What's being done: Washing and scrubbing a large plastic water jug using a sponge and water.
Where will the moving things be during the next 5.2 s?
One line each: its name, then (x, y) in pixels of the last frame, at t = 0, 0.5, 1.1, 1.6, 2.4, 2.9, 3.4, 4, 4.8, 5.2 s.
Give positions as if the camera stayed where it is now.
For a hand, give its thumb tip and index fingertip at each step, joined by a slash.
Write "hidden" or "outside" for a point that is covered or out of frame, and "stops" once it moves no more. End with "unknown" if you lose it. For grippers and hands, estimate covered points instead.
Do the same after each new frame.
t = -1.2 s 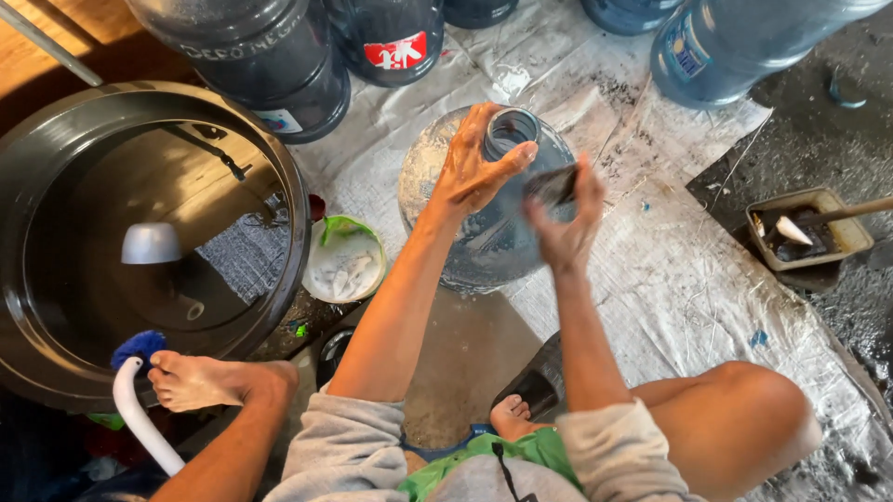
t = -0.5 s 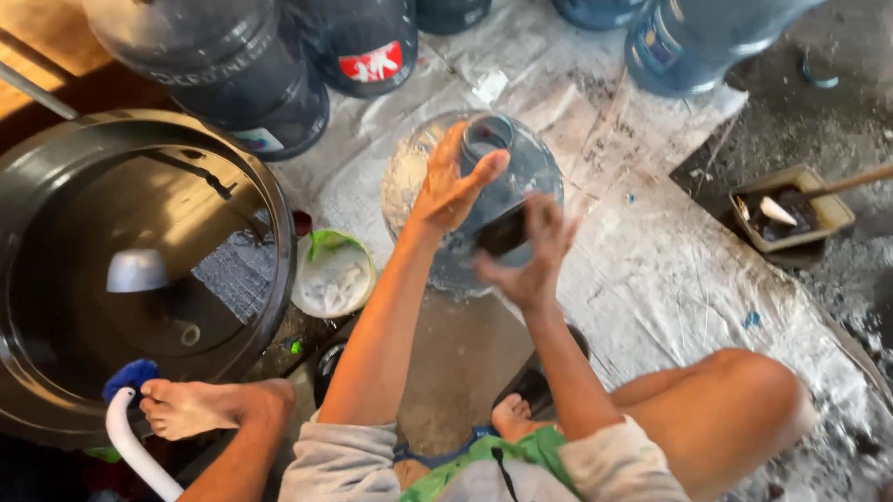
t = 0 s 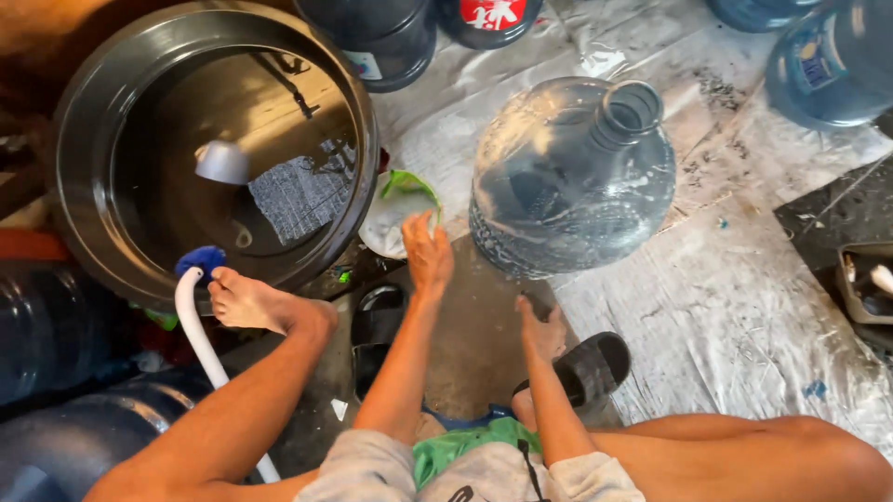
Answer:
clear blue plastic water jug: (572, 179) (572, 179) (596, 195) (581, 166) (591, 163) (595, 162) (584, 176) (587, 167) (575, 190) (570, 199)
dark rectangular scouring pad: (536, 305) (501, 338) stops
white soapy sponge: (395, 234) (416, 224) (557, 125) (581, 222) (653, 152) (676, 139) (647, 187) (624, 191) (595, 103) (566, 153)
left hand: (437, 229)/(434, 215) (431, 237)/(416, 225) (598, 133)/(587, 104) (615, 231)/(616, 195) (638, 106)/(650, 87) (626, 104)/(642, 83) (623, 108)/(632, 92) (628, 150)/(598, 89) (622, 123)/(633, 126) (602, 157)/(612, 131)
right hand: (521, 300)/(558, 306) (672, 243)/(705, 241) (615, 162)/(641, 138) (597, 106)/(616, 80) (627, 148)/(656, 111) (679, 148)/(656, 104) (628, 183)/(657, 151) (600, 209)/(642, 161) (584, 160)/(615, 132) (611, 179)/(637, 165)

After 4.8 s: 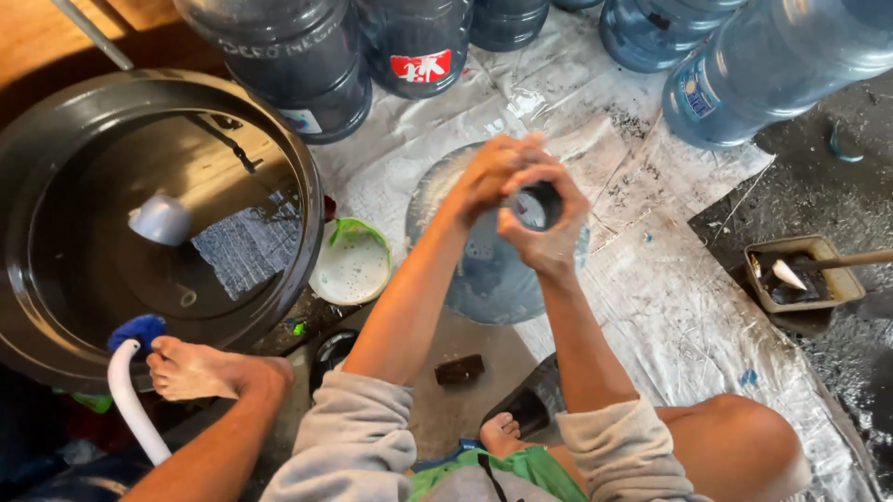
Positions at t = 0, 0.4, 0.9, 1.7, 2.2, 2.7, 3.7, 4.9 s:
clear blue plastic water jug: (498, 233) (493, 243) (493, 279) (518, 246) (512, 257) (499, 288) (481, 274) (528, 246)
white soapy sponge: (505, 156) (488, 200) (531, 218) (522, 283) (498, 277) (467, 279) (461, 217) (357, 269)
left hand: (534, 169)/(544, 170) (519, 201)/(524, 178) (573, 219)/(559, 218) (537, 277)/(521, 239) (523, 282)/(516, 256) (497, 276)/(488, 248) (495, 241)/(492, 205) (353, 240)/(349, 220)
right hand: (502, 206)/(524, 181) (526, 222)/(545, 209) (568, 245)/(596, 236) (527, 242)/(546, 183) (493, 220)/(516, 201) (470, 222)/(491, 209) (511, 183)/(530, 171) (621, 168)/(654, 161)

